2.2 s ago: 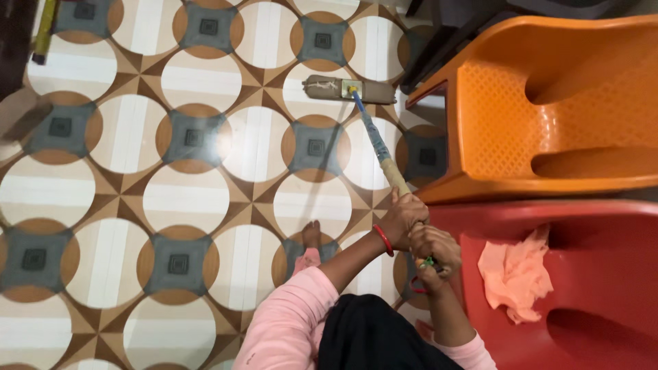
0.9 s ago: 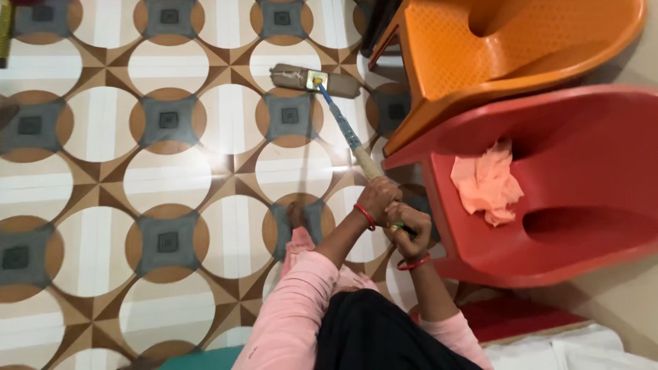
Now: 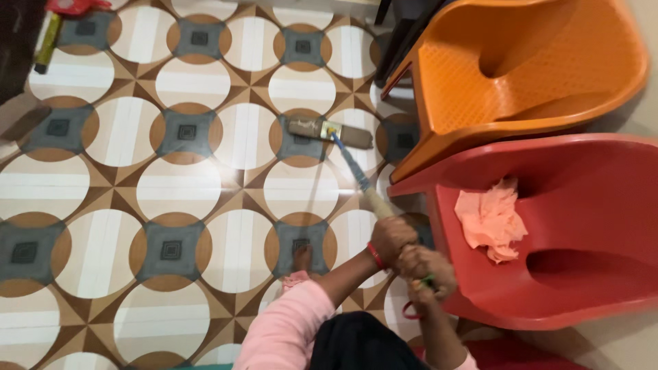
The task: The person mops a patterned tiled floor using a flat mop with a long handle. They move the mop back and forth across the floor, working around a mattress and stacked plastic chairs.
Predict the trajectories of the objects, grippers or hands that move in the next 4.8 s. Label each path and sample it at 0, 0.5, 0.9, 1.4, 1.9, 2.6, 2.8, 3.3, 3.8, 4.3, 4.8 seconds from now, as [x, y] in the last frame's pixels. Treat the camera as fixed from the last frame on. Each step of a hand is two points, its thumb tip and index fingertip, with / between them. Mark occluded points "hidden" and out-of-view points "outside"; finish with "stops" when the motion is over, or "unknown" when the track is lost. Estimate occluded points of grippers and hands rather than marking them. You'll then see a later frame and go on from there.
flat mop with long blue and beige handle: [363, 182] [340, 109] [351, 123] [390, 208] [383, 191] [328, 76] [326, 71] [371, 136] [412, 178] [354, 107] [307, 61]
left hand: [421, 250]/[409, 244] [387, 179]/[380, 176] [391, 192]/[386, 189] [459, 273]/[450, 269] [444, 252]/[436, 250] [374, 131]/[368, 131] [369, 127]/[364, 126] [420, 178]/[418, 178] [480, 210]/[471, 209] [424, 145]/[418, 146] [368, 101]/[363, 102]
right hand: [418, 283]/[416, 279] [367, 179]/[372, 181] [378, 206]/[380, 202] [475, 325]/[475, 318] [460, 295]/[459, 290] [366, 139]/[368, 134] [363, 134]/[364, 130] [439, 207]/[432, 201] [509, 246]/[507, 238] [438, 157]/[436, 160] [373, 107]/[372, 105]

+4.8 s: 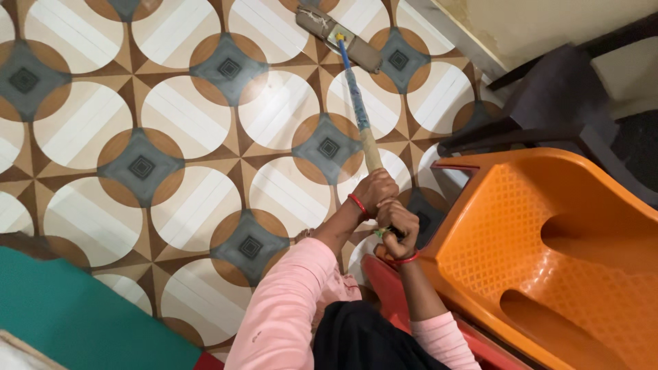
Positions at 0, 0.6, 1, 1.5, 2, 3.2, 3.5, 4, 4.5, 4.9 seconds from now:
flat mop with long blue and beige handle: [363, 122] [366, 278] [354, 280] [327, 144] [300, 120] [262, 301] [249, 214] [241, 137] [256, 250] [263, 360]
left hand: [395, 200]/[390, 197] [425, 331]/[417, 323] [416, 338]/[405, 331] [376, 219]/[373, 205] [331, 190]/[323, 181] [334, 354]/[324, 339] [318, 267]/[306, 261] [298, 198]/[289, 191] [319, 297]/[310, 284] outside
right hand: [384, 233]/[386, 228] outside outside [360, 263]/[363, 256] [305, 239]/[308, 232] outside [277, 368]/[288, 347] [266, 254]/[269, 246] outside outside

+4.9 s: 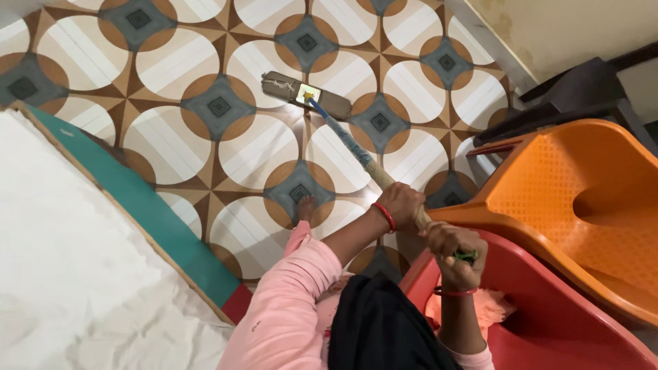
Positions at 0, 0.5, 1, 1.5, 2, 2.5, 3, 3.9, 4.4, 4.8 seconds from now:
flat mop with long blue and beige handle: [366, 160] [356, 113] [322, 17] [323, 56] [321, 184] [317, 177] [336, 108] [311, 20] [256, 18] [171, 59]
left hand: [426, 228]/[414, 207] [405, 179]/[399, 169] [356, 88]/[350, 76] [357, 141]/[354, 126] [346, 292]/[349, 274] [314, 289]/[327, 269] [330, 196]/[339, 185] [284, 109]/[299, 99] [204, 93]/[216, 85] [98, 127]/[118, 125]
right hand: [448, 264]/[447, 260] [432, 203]/[425, 204] [346, 85]/[349, 83] [341, 129]/[346, 129] [328, 333]/[326, 334] [283, 308]/[286, 306] [295, 166]/[300, 175] outside/[246, 33] outside/[140, 22] outside

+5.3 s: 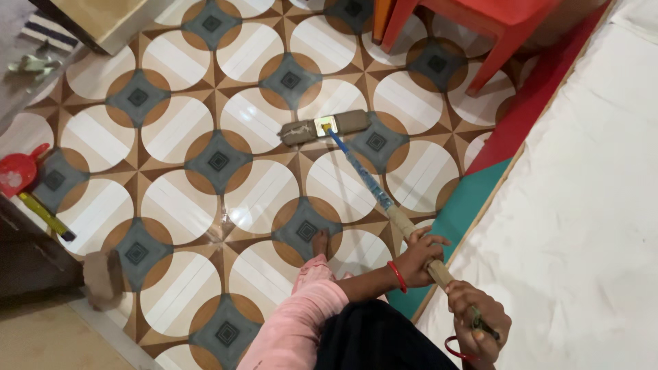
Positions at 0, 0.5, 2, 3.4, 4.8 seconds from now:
flat mop with long blue and beige handle: [386, 202] [343, 108] [352, 219] [408, 165] [460, 154]
left hand: [445, 278]/[438, 262] [392, 180]/[385, 171] [371, 288]/[369, 267] [415, 247]/[418, 226] [444, 243]/[448, 221]
right hand: [478, 331]/[468, 324] [382, 177]/[384, 181] [344, 346]/[350, 345] [403, 282]/[413, 282] [437, 255]/[442, 266]

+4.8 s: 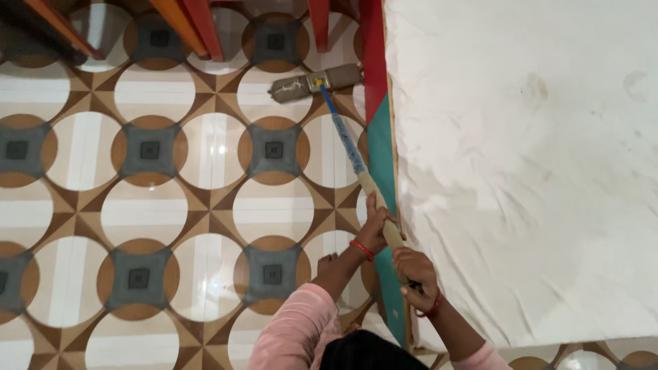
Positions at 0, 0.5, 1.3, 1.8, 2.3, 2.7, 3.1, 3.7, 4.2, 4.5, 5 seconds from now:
flat mop with long blue and beige handle: [359, 168] [356, 140] [402, 301] [361, 292] [347, 187] [345, 204] [354, 314] [364, 359] [360, 214] [356, 208] [337, 311]
left hand: [404, 238]/[394, 218] [397, 203]/[390, 186] [444, 363]/[440, 337] [406, 368]/[411, 357] [379, 264]/[377, 261] [374, 275]/[371, 276] outside outside [394, 280]/[393, 277] [384, 281]/[386, 274] outside
right hand: [400, 285]/[411, 284] [398, 232]/[406, 237] outside outside [372, 303]/[378, 303] [370, 328]/[375, 328] outside outside [388, 336]/[399, 330] [389, 333]/[391, 326] outside

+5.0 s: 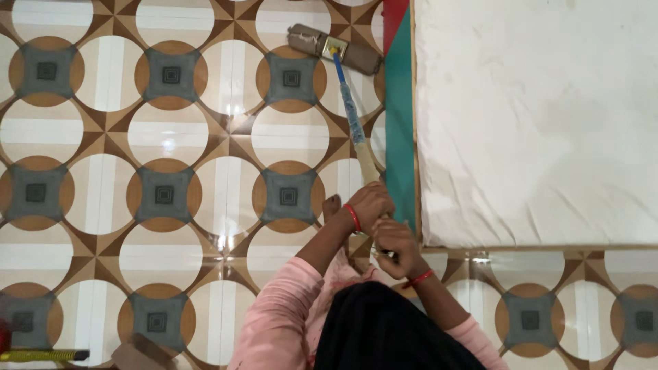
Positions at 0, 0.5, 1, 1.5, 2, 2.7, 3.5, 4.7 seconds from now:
flat mop with long blue and beige handle: [358, 137] [336, 142] [347, 57] [362, 85] [371, 167] [378, 128] [349, 86] [363, 57]
left hand: [385, 225]/[386, 216] [374, 238]/[366, 223] [378, 137]/[371, 135] [390, 159]/[383, 157] [417, 243]/[409, 235] [410, 220]/[410, 214] [363, 168]/[359, 162] [390, 145]/[389, 137]
right hand: [382, 254]/[389, 252] [344, 277]/[355, 270] [355, 143]/[364, 147] [382, 181]/[385, 174] [416, 286]/[421, 282] [407, 245]/[413, 244] [344, 184]/[353, 180] [373, 145]/[383, 147]

